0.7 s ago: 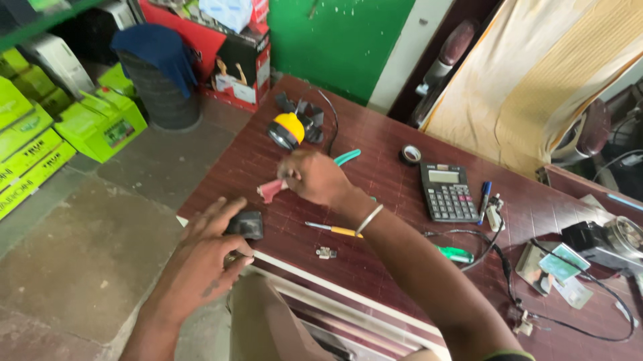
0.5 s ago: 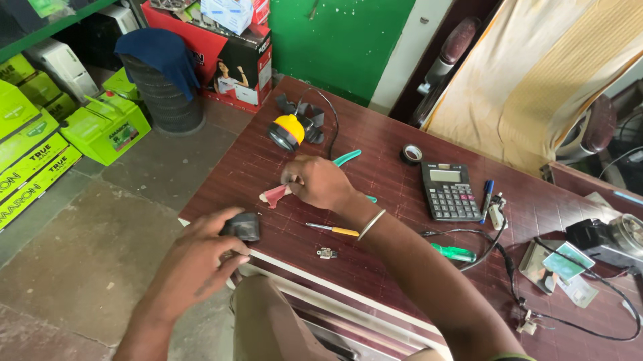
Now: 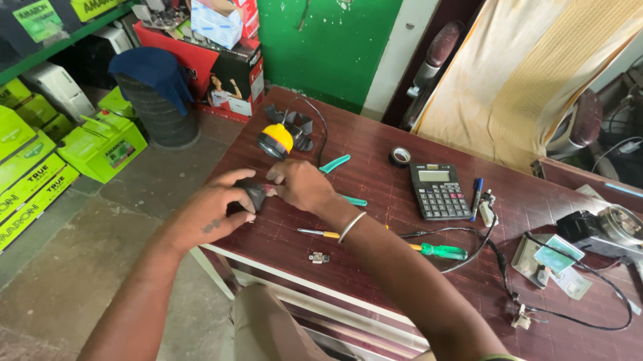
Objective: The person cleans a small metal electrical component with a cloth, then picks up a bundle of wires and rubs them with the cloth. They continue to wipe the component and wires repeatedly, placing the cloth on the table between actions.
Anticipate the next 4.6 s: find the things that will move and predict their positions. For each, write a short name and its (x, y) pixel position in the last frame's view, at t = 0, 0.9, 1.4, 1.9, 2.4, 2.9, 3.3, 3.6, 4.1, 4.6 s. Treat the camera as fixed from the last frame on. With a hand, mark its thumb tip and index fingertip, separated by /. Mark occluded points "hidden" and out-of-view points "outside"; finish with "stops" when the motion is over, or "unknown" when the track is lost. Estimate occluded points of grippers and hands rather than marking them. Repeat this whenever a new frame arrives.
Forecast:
small reddish cloth scrap: (270, 190) (260, 179) (260, 179) (260, 179) (260, 179) (260, 179) (260, 179) (260, 179) (260, 179) hidden
dark grey plastic housing: (251, 195) (240, 184) (240, 184) (240, 184) (240, 184) (240, 184) (240, 184) (240, 184) (240, 184) hidden
small metal component with yellow wires: hidden (390, 343) (406, 345) (417, 342) (410, 326) (408, 323) (407, 318) (422, 326) (422, 310) (410, 292)
left hand: (251, 220)/(250, 209) (403, 347)/(409, 341) (428, 350)/(430, 348) (414, 336)/(416, 333) (394, 331)/(396, 324) (394, 329)/(396, 323) (391, 316)/(393, 308) (409, 323)/(419, 306) (414, 309)/(417, 302) (404, 292)/(406, 280)
right hand: (274, 189)/(271, 177) (421, 330)/(378, 269) (464, 345)/(416, 278) (477, 310)/(441, 274) (417, 338)/(419, 318) (419, 334)/(419, 321) (418, 332)/(419, 310) (427, 323)/(418, 326) (424, 320)/(423, 303) (463, 315)/(475, 309)

